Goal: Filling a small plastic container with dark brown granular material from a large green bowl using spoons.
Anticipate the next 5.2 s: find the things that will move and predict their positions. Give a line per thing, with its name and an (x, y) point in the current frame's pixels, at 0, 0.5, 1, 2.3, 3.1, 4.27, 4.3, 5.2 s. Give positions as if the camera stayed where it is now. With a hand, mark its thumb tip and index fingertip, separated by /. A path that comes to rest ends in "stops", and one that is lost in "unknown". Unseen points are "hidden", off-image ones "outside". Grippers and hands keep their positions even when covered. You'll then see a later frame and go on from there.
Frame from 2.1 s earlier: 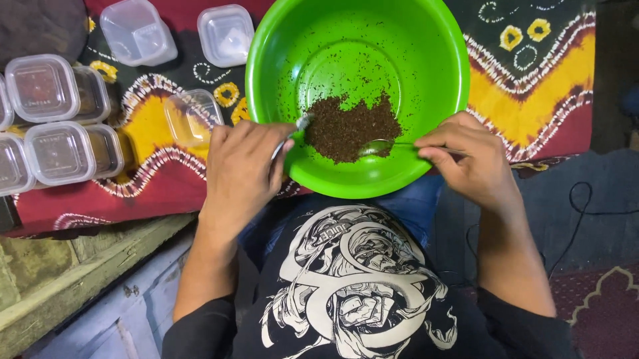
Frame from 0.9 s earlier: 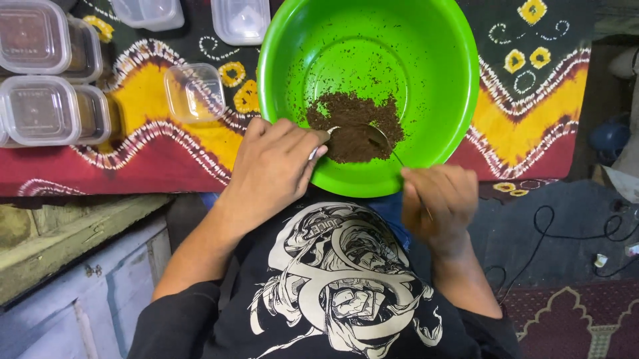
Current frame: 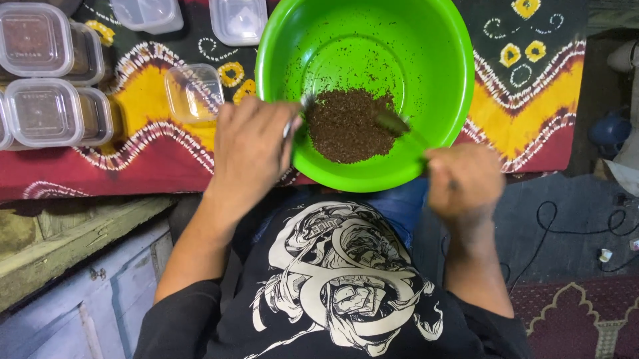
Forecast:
metal spoon: (416, 143) (398, 105) (333, 73) (399, 145) (381, 175) (402, 153) (399, 152) (391, 142)
small pale plastic spoon: (295, 118) (303, 146) (248, 107) (304, 133) (307, 147) (302, 132) (298, 126) (304, 115)
left hand: (297, 120)/(299, 111) (304, 157)/(309, 142) (241, 112)/(249, 104) (302, 138)/(308, 129) (306, 151)/(306, 146) (303, 135)/(303, 128) (298, 132)/(299, 125) (307, 113)/(303, 111)
right hand: (432, 162)/(430, 157) (416, 121)/(411, 110) (350, 52)/(340, 53) (417, 155)/(405, 154) (391, 185)/(380, 183) (417, 169)/(407, 163) (420, 170)/(409, 163) (400, 158)/(393, 154)

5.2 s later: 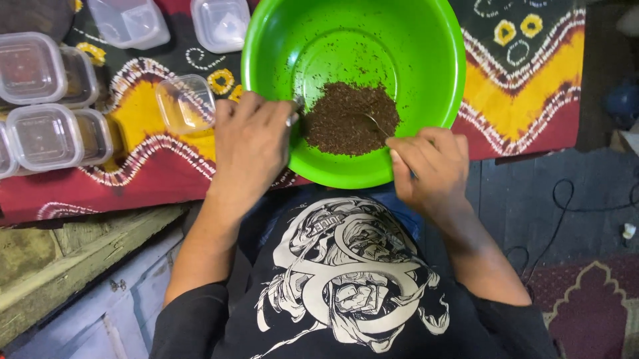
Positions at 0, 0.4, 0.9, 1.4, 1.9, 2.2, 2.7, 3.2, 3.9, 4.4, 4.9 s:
metal spoon: (385, 135) (403, 104) (414, 95) (397, 105) (397, 141) (393, 131) (394, 137) (400, 123) (387, 139) (439, 106) (434, 102)
small pale plastic spoon: (294, 116) (297, 128) (302, 123) (301, 122) (324, 138) (301, 131) (313, 126) (293, 126) (315, 127) (284, 114) (272, 112)
left hand: (296, 114)/(293, 111) (293, 119)/(295, 122) (295, 126)/(302, 128) (299, 119)/(303, 111) (317, 142)/(320, 138) (302, 133)/(303, 126) (314, 133)/(319, 122) (293, 130)/(296, 121) (318, 133)/(319, 123) (280, 111)/(283, 112) (267, 113)/(226, 75)
right hand: (396, 150)/(389, 147) (419, 117)/(407, 112) (435, 107)/(424, 103) (406, 123)/(402, 117) (409, 146)/(403, 144) (412, 135)/(401, 135) (404, 153)/(394, 142) (417, 130)/(406, 126) (396, 159)/(389, 152) (468, 103)/(449, 105) (445, 105)/(459, 76)

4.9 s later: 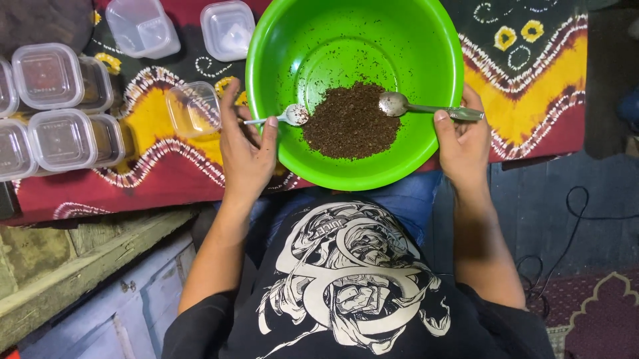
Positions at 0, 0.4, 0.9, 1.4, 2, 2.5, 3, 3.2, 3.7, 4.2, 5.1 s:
large green plastic bowl: (354, 85) (369, 67) (371, 37) (354, 47) (358, 43) stops
metal spoon: (431, 109) (446, 91) (447, 62) (430, 74) (434, 74) (434, 74) (434, 74) (434, 74) (434, 74) (436, 48) (427, 14)
small pale plastic spoon: (275, 119) (286, 96) (288, 63) (274, 77) (269, 74) stops
small clear plastic container: (195, 110) (195, 110) (195, 110) (195, 110) (195, 110) (195, 109) (223, 172) (258, 112) (304, 5) (345, 35) (340, 25)
left hand: (270, 119)/(232, 84) (283, 88)/(272, 62) (283, 61)/(271, 31) (260, 90)/(253, 59) (199, 168)/(194, 148) (199, 141)/(140, 100) (221, 209)/(194, 150) (257, 149)/(216, 84) (326, 46)/outside (355, 70)/outside (345, 58)/outside
right hand: (443, 111)/(457, 83) (456, 90)/(463, 65) (458, 62)/(480, 42) (464, 83)/(458, 60) (338, 173)/(326, 164) (221, 127)/(207, 70) (246, 200)/(235, 132) (356, 148)/(334, 98) (473, 70)/(466, 43) (447, 52)/(441, 39) outside

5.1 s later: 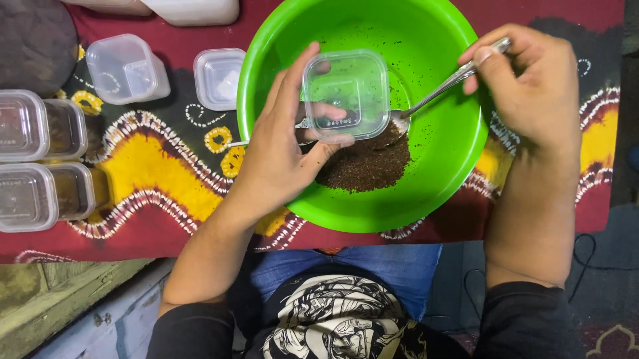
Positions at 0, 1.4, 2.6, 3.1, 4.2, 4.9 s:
metal spoon: (444, 87) (420, 171) (430, 183) (414, 185) (419, 181) (406, 185)
small clear plastic container: (345, 96) (360, 147) (360, 154) (360, 154) (360, 152) (358, 146)
left hand: (348, 136)/(313, 49) (356, 183)/(351, 110) (356, 191)/(342, 113) (358, 194)/(343, 114) (358, 184)/(345, 113) (353, 181)/(344, 106)
right hand: (475, 50)/(463, 62) (444, 213)/(433, 187) (476, 188)/(454, 199) (429, 195)/(423, 194) (421, 198)/(421, 195) (417, 238)/(412, 202)

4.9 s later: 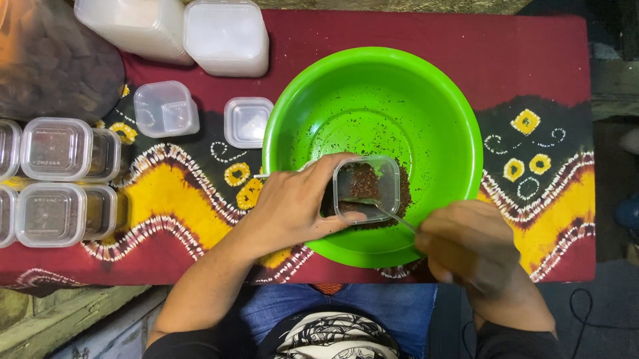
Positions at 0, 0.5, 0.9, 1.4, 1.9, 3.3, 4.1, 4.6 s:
metal spoon: (407, 226) (392, 224) (410, 225) (416, 211) (514, 147) (500, 138) (441, 175) (419, 217)
small clear plastic container: (366, 189) (365, 188) (366, 186) (366, 190) (355, 174) (356, 180) (360, 187) (360, 197)
left hand: (362, 220)/(356, 155) (364, 219)/(357, 151) (365, 220)/(360, 152) (365, 221)/(360, 153) (359, 210)/(342, 144) (358, 216)/(341, 153) (362, 221)/(343, 153) (357, 236)/(350, 161)
right hand: (418, 276)/(413, 243) (391, 241)/(395, 229) (418, 266)/(413, 243) (439, 239)/(423, 215) (576, 140)/(544, 141) (533, 108)/(519, 114) (487, 166)/(467, 171) (430, 225)/(429, 216)

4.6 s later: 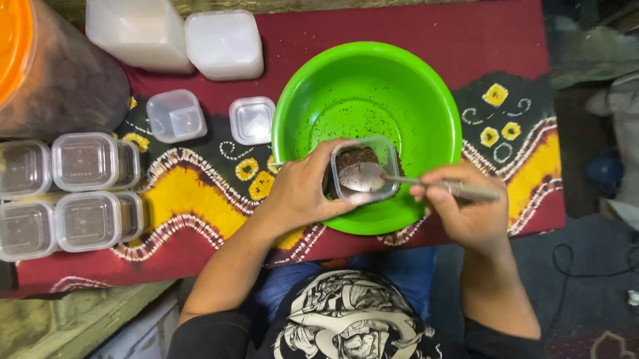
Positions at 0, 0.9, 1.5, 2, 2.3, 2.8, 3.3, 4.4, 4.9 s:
metal spoon: (414, 182) (425, 235) (421, 254) (415, 257) (409, 261) (391, 277) (387, 264) (451, 153) (415, 165)
small clear plastic container: (364, 171) (386, 211) (379, 259) (369, 269) (363, 262) (359, 246) (361, 230) (340, 192) (339, 207)
left hand: (365, 204)/(352, 141) (387, 245)/(382, 179) (380, 284)/(373, 228) (369, 296)/(360, 240) (369, 288)/(352, 234) (370, 268)/(343, 223) (370, 251)/(344, 209) (355, 219)/(327, 172) (356, 232)/(324, 189)
right hand: (424, 187)/(423, 180) (425, 247)/(430, 242) (435, 251)/(425, 257) (427, 255)/(417, 257) (420, 261)/(417, 262) (386, 296)/(390, 283) (372, 280)/(380, 271) (469, 149)/(465, 147) (428, 157)/(423, 162)

